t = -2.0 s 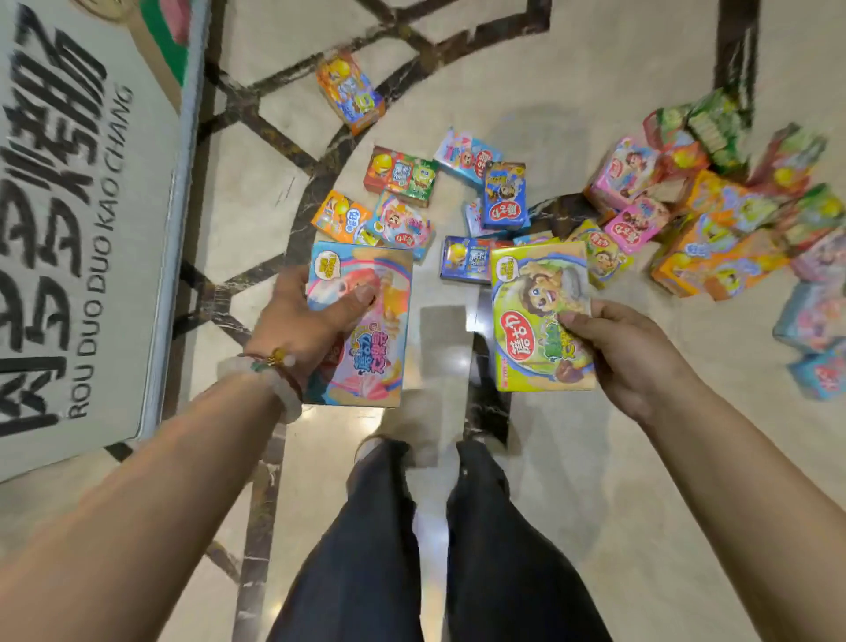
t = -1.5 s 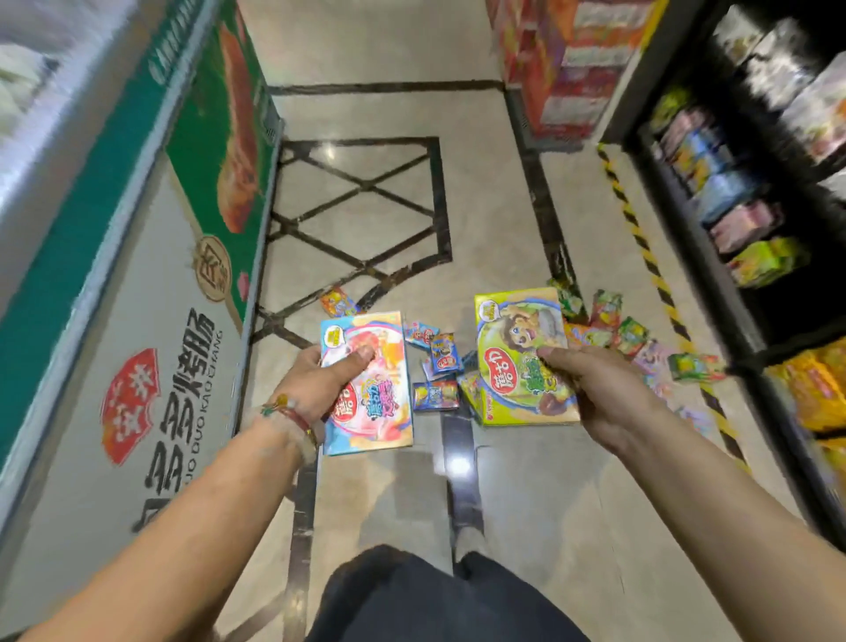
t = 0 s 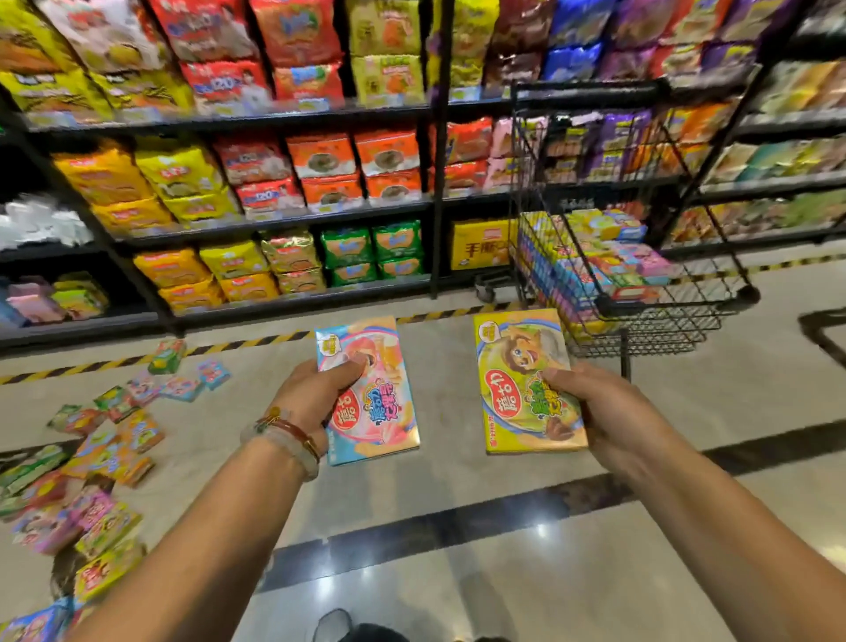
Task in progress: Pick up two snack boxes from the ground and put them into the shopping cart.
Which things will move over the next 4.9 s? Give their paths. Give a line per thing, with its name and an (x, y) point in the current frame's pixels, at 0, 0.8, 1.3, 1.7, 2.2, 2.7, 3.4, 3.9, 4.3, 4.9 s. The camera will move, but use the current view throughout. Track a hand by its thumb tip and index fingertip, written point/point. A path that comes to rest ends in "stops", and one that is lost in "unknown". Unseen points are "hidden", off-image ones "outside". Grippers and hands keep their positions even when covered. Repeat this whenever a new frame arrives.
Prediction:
blue and pink snack box: (368, 389) (635, 283) (722, 252) (724, 237) (650, 229) (630, 235) (611, 248) (621, 239) stops
yellow-green snack box with swirl: (530, 381) (730, 345) (812, 302) (798, 271) (712, 255) (651, 259) (625, 262) (632, 248) (641, 249) (641, 249)
left hand: (368, 357)/(367, 362) (637, 268)/(635, 270) (726, 238)/(716, 240) (732, 211)/(693, 227) (653, 207)/(619, 221) (629, 224)/(598, 222) (626, 244)/(602, 251) (622, 235)/(603, 226) (629, 145)/(603, 144) (618, 98)/(587, 81)
right hand: (539, 371)/(528, 374) (760, 313)/(747, 317) outside (837, 237)/(833, 236) (737, 226)/(734, 225) (673, 227)/(668, 231) (639, 240)/(636, 244) (640, 219)/(637, 228) (681, 137)/(682, 130) (747, 73)/(740, 51)

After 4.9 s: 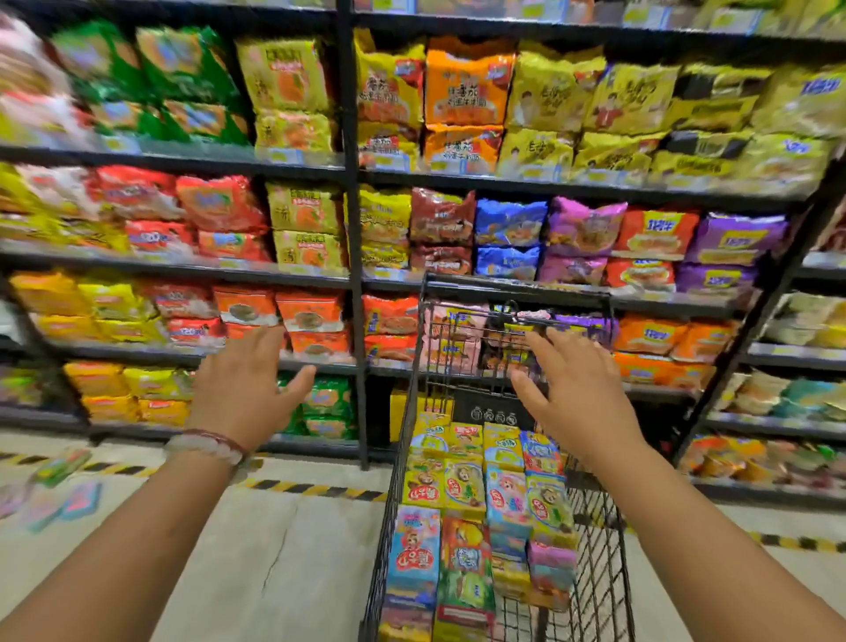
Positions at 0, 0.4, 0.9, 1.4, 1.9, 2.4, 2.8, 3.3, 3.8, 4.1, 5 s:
left hand: (302, 367)/(270, 335) outside unknown
right hand: (512, 366)/(526, 327) (376, 438)/(395, 374) outside unknown

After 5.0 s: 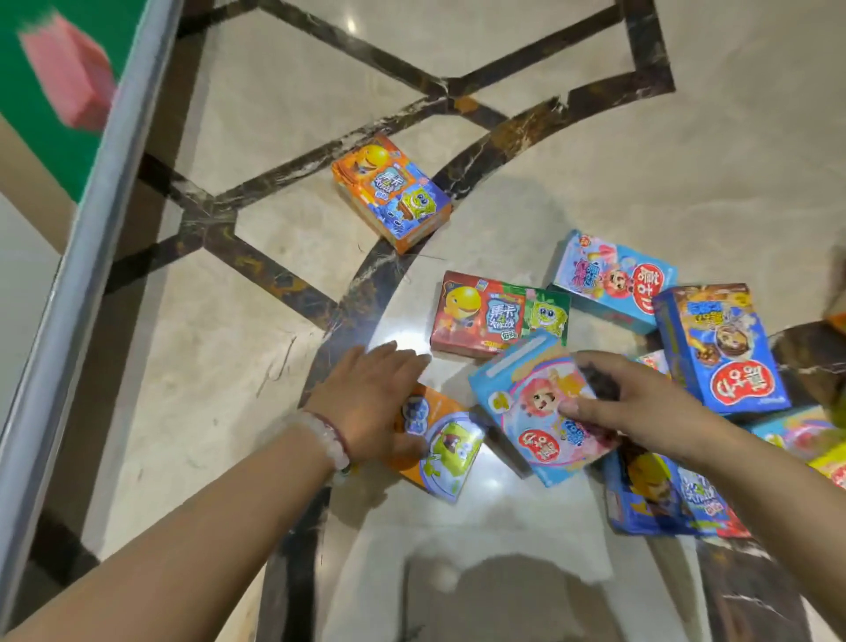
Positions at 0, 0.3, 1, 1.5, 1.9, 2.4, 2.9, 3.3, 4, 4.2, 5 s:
orange SpongeBob snack box: (434, 443) (430, 446) (353, 286) hidden hidden hidden hidden hidden hidden hidden hidden
blue and pink snack box: (545, 406) (575, 370) (802, 247) hidden hidden hidden hidden hidden hidden hidden hidden
left hand: (423, 438)/(423, 356) (406, 431)/(438, 368) (347, 278)/(365, 248) unknown
right hand: (558, 401)/(552, 366) (606, 376)/(582, 341) outside/(812, 212) unknown

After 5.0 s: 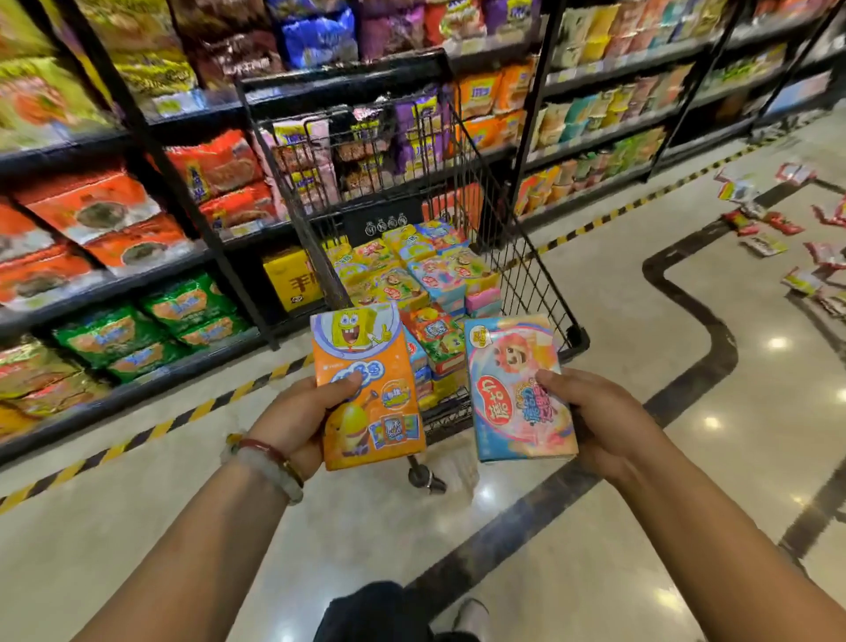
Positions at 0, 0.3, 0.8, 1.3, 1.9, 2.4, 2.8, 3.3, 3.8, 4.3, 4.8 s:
orange SpongeBob snack box: (368, 385) (371, 329) (369, 246) (358, 233) (338, 246) (336, 241) (341, 246) (341, 246) (341, 246) (341, 246) hidden
blue and pink snack box: (520, 388) (493, 316) (455, 259) (404, 250) (373, 250) (370, 235) (375, 242) (375, 242) (375, 242) (375, 242) hidden
left hand: (366, 376)/(378, 366) (368, 325)/(375, 321) (368, 242)/(347, 246) (346, 232)/(337, 233) (362, 254)/(344, 244) (360, 246)/(338, 240) (330, 159)/(304, 136) (202, 111)/(127, 82) (221, 284)/(105, 278) unknown
right hand: (532, 368)/(519, 370) (505, 303)/(496, 307) (461, 244)/(463, 253) (416, 246)/(410, 242) (379, 270)/(371, 258) (366, 238)/(359, 224) (377, 164)/(372, 144) (367, 90)/(359, 48) (393, 152)/(376, 122) (93, 382)/(17, 293) unknown

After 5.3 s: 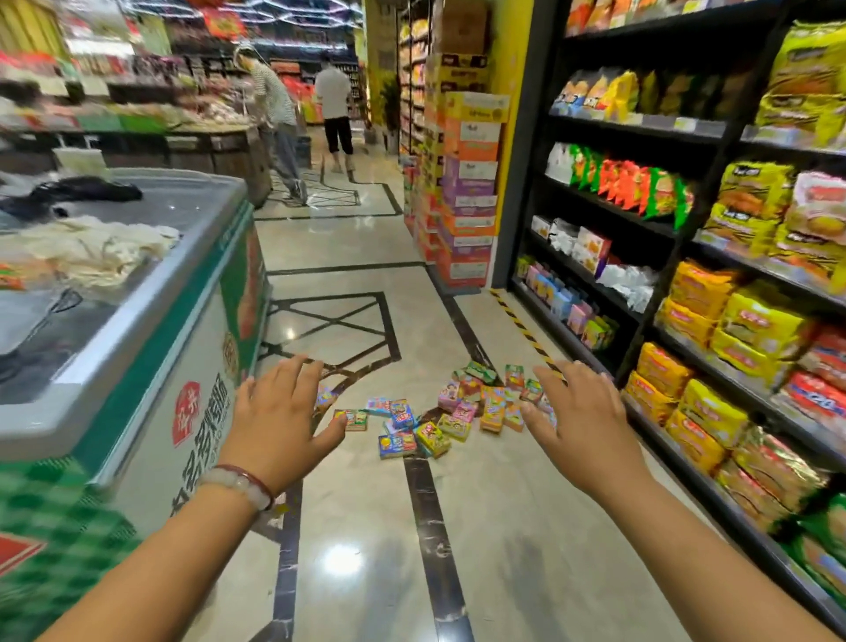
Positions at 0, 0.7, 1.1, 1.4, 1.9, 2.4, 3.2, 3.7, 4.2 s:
blue and red SpongeBob snack box: (398, 445) (398, 445) (398, 445) (398, 445) (398, 445) (398, 445) (402, 447) (402, 379) (405, 276)
lime green snack box with red heart: (431, 438) (431, 438) (431, 438) (431, 438) (431, 438) (431, 438) (438, 432) (438, 380) (454, 285)
left hand: (343, 415)/(313, 374) (400, 320)/(374, 298) (386, 293)/(370, 285) (385, 289)/(373, 281) (395, 320)/(385, 314) (400, 425)/(389, 419) (397, 444)/(393, 432) (404, 375)/(398, 379) (410, 273)/(406, 280)
right hand: (524, 399)/(538, 376) (501, 298)/(505, 285) (468, 282)/(480, 276) (457, 285)/(468, 280) (440, 322)/(446, 322) (429, 426)/(438, 425) (437, 427)/(437, 427) (439, 369)/(442, 382) (456, 278)/(454, 283)

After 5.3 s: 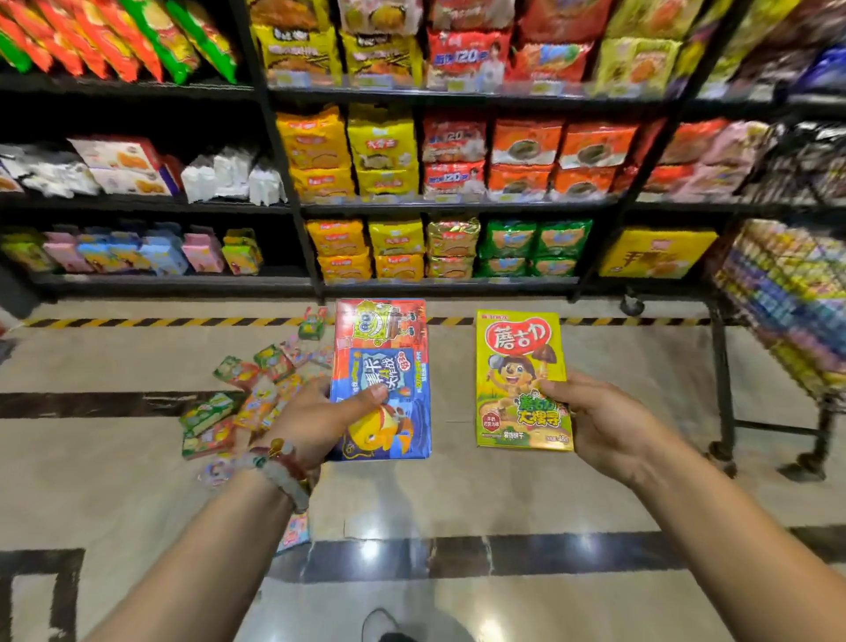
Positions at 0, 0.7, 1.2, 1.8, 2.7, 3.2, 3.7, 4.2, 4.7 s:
blue and red SpongeBob snack box: (381, 379) outside outside outside outside outside outside (836, 264) (825, 263)
lime green snack box with red heart: (524, 380) outside outside outside outside outside outside outside outside
left hand: (400, 391)/(397, 384) outside outside outside outside outside outside/(815, 263) outside/(827, 268) outside/(819, 266)
right hand: (550, 396)/(530, 384) outside outside outside outside outside outside outside outside/(843, 260)

